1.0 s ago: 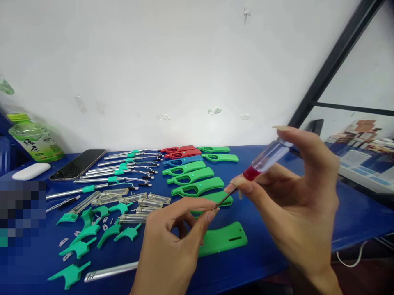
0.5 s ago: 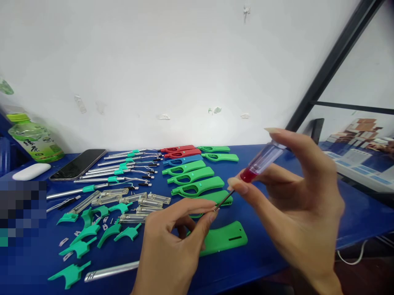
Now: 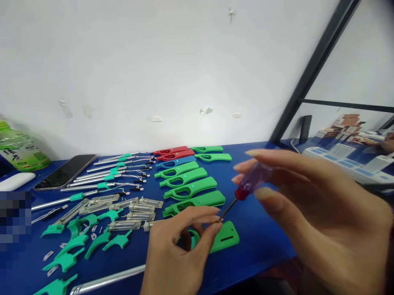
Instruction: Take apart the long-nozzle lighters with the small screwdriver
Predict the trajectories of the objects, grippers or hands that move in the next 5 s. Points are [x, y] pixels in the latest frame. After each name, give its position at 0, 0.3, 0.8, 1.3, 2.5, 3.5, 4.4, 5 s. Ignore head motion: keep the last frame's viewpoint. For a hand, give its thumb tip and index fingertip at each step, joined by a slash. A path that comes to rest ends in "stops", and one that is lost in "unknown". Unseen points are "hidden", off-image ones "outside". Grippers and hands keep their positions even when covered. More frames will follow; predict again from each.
small screwdriver with clear and red handle: [244, 189] [259, 201] [253, 200] [247, 198] [250, 206] [245, 204] [241, 200] [240, 205]
left hand: [218, 220]/[222, 214] [227, 225]/[239, 210] [227, 225]/[240, 211] [224, 240]/[230, 226] stops
right hand: [248, 189]/[253, 158] [265, 193]/[256, 185] [254, 197]/[249, 194] [241, 191]/[245, 188] [252, 200]/[237, 199] [228, 183]/[249, 204] [226, 196]/[227, 194] [239, 194]/[215, 185]

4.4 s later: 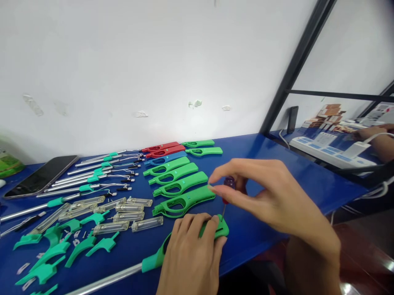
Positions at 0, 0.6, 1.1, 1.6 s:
small screwdriver with clear and red handle: [227, 194] [225, 199] [234, 198] [228, 200]
right hand: [212, 191]/[213, 189] [225, 188]/[200, 180] [212, 198]/[231, 196] [201, 193]/[228, 206]

